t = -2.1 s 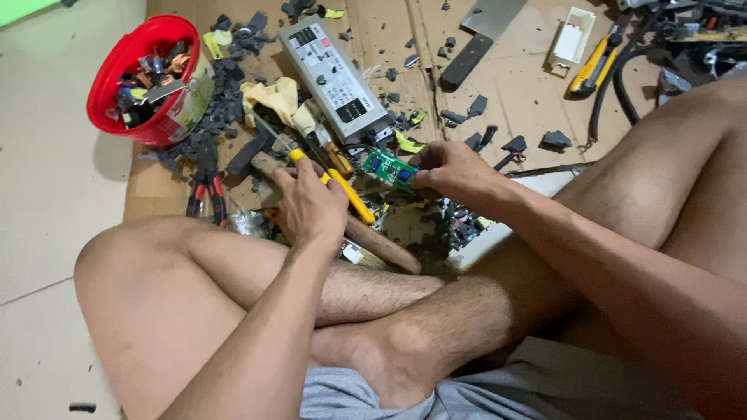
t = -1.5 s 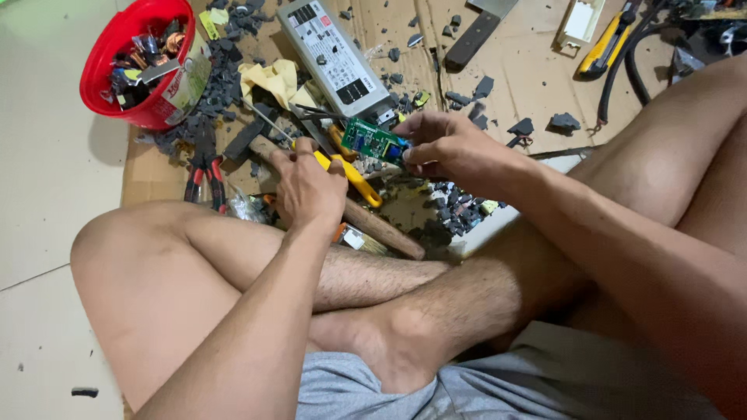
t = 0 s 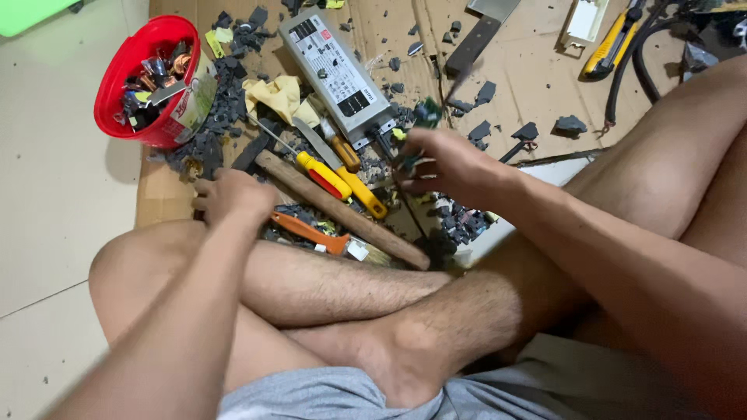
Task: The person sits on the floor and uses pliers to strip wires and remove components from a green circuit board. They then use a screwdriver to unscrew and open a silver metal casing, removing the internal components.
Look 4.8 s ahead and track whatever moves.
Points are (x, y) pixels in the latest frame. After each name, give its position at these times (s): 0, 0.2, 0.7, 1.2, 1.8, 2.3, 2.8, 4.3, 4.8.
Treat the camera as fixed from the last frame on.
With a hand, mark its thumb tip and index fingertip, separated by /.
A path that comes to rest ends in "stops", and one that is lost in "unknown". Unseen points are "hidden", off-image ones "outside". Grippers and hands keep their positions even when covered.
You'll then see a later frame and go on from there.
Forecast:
green circuit board with black wires: (420, 126) (426, 109) (415, 131) (406, 141) (410, 144) (407, 159) (401, 162) (410, 118) (402, 116)
red and black pliers: (210, 161) (210, 161) (240, 155) (276, 196) (353, 195) (365, 205) (353, 188) (376, 177) (374, 174)
left hand: (265, 194)/(222, 182) (253, 179)/(214, 178) (241, 189)/(198, 177) (270, 164)/(272, 169) (373, 220)/(375, 228) (335, 213)/(303, 169) (318, 191)/(306, 176) (373, 207)/(362, 206) (387, 208)/(378, 221)
right hand: (403, 155)/(400, 150) (414, 137)/(411, 140) (424, 115)/(383, 141) (414, 132)/(390, 157) (417, 136)/(398, 157) (405, 148)/(388, 169) (389, 160)/(388, 181) (400, 134)/(401, 146) (397, 119)/(405, 184)

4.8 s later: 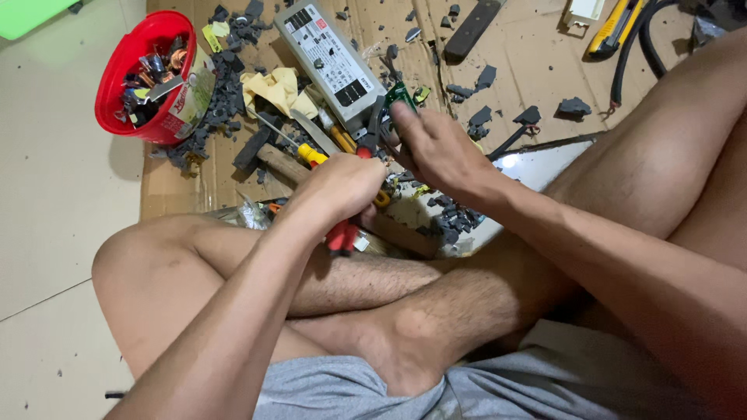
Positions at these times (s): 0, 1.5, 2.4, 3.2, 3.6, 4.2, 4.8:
green circuit board with black wires: (399, 103) (418, 124) (400, 162) (396, 164) (392, 170) (414, 118) (403, 118)
red and black pliers: (363, 157) (374, 165) (315, 166) (327, 181) (324, 192) (348, 183) (368, 200)
left hand: (385, 196)/(378, 210) (388, 192)/(376, 206) (289, 179)/(292, 166) (296, 199)/(308, 186) (297, 205)/(313, 197) (343, 205)/(373, 209) (370, 211)/(395, 199)
right hand: (394, 106)/(404, 172) (419, 112)/(418, 140) (394, 160)/(406, 172) (399, 157)/(403, 170) (395, 159)/(392, 177) (405, 97)/(409, 129) (403, 82)/(408, 122)

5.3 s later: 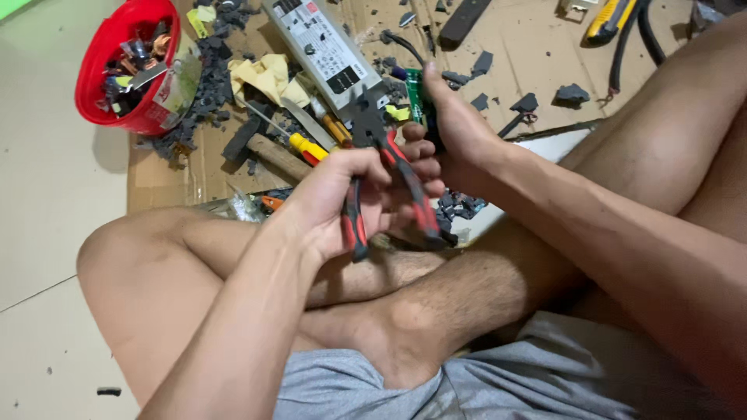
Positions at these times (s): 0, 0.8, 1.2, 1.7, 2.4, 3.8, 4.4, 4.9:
green circuit board with black wires: (417, 100) (409, 101) (413, 98) (410, 97) (401, 103) (403, 114) (415, 132) (405, 147)
red and black pliers: (379, 157) (382, 140) (392, 137) (394, 147) (388, 163) (362, 168) (364, 158) (350, 172)
left hand: (389, 182)/(428, 151) (387, 160)/(359, 148) (401, 168)/(389, 165) (407, 168)/(418, 171) (396, 168)/(422, 146) (378, 189)/(395, 185) (348, 198)/(348, 195) (326, 195)/(328, 187)
right hand: (428, 61)/(426, 133) (427, 62)/(405, 122) (427, 71)/(422, 118) (428, 68)/(431, 121) (416, 66)/(420, 130) (415, 74)/(396, 116) (401, 94)/(409, 130) (397, 118)/(406, 156)

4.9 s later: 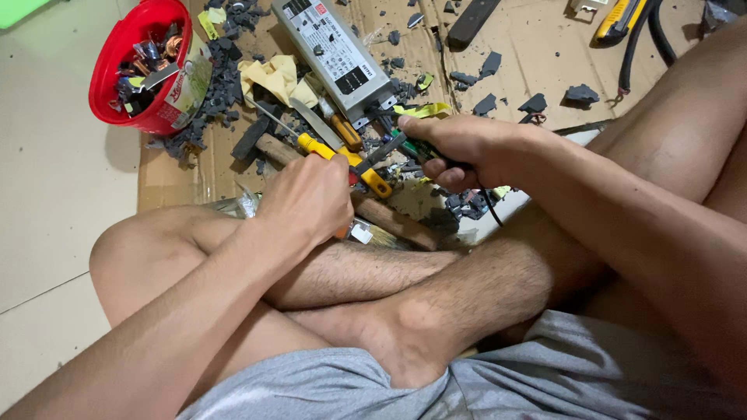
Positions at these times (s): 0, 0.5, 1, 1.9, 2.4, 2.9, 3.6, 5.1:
green circuit board with black wires: (411, 145) (411, 144) (410, 124) (418, 129) (420, 125) (416, 131) (424, 122) (442, 82)
red and black pliers: (356, 170) (351, 173) (348, 162) (362, 158) (371, 130) (368, 154) (348, 153) (382, 128)
left hand: (333, 193)/(334, 185) (340, 196)/(340, 186) (343, 199)/(345, 183) (361, 192)/(356, 170) (337, 169)/(337, 135) (371, 191)/(360, 175) (374, 156)/(381, 155) (377, 198)/(356, 137)
right hand: (403, 116)/(412, 154) (396, 115)/(410, 153) (416, 95)/(412, 137) (410, 111)/(417, 142) (418, 117)/(422, 129) (414, 99)/(414, 138) (424, 87)/(420, 129) (489, 24)/(415, 68)

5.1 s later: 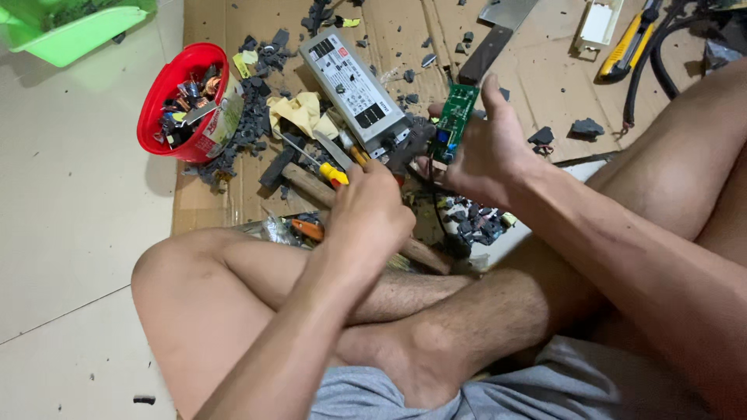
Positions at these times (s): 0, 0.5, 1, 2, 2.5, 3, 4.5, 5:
green circuit board with black wires: (453, 121) (443, 135) (447, 156) (473, 145) (470, 127) (472, 143) (462, 169) (453, 169)
red and black pliers: (397, 161) (410, 173) (420, 191) (426, 196) (412, 220) (416, 228) (215, 138) (358, 194)
left hand: (392, 225)/(373, 168) (393, 205)/(378, 178) (409, 204)/(393, 188) (414, 233)/(408, 204) (417, 240)/(438, 222) (426, 234)/(439, 229) (218, 132)/(241, 128) (368, 204)/(370, 188)
right hand: (495, 72)/(428, 108) (465, 88)/(423, 130) (434, 96)/(416, 134) (510, 90)/(485, 124) (472, 59)/(452, 64) (494, 60)/(454, 105) (467, 97)/(445, 142) (456, 134)/(440, 147)

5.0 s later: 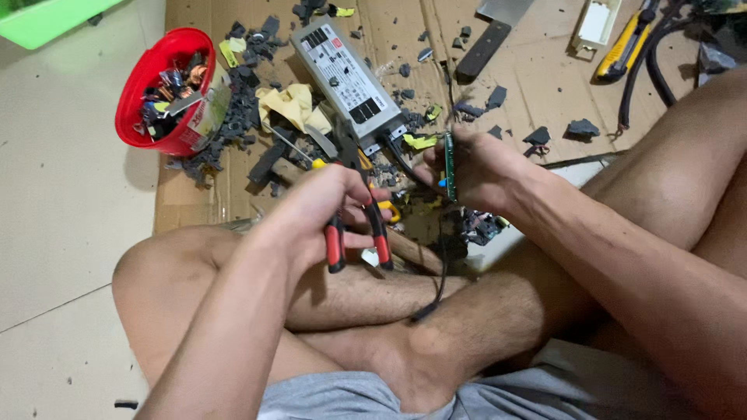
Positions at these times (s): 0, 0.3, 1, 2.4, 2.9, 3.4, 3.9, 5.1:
green circuit board with black wires: (449, 167) (461, 151) (432, 170) (418, 176) (423, 171) (437, 158) (419, 155) (418, 140)
red and black pliers: (354, 192) (371, 205) (376, 208) (413, 249) stops
left hand: (363, 203)/(364, 185) (384, 219)/(389, 221) (384, 213)/(382, 221) (415, 183)/(419, 200) (409, 168)/(411, 184) (408, 191)/(412, 198) (418, 188)/(423, 186) (347, 187)/(351, 187)
right hand: (453, 131)/(437, 144) (459, 91)/(447, 121) (424, 129)/(406, 125) (407, 129)/(386, 139) (418, 118)/(390, 137) (442, 115)/(424, 129) (427, 113)/(413, 136) (426, 160)/(428, 156)

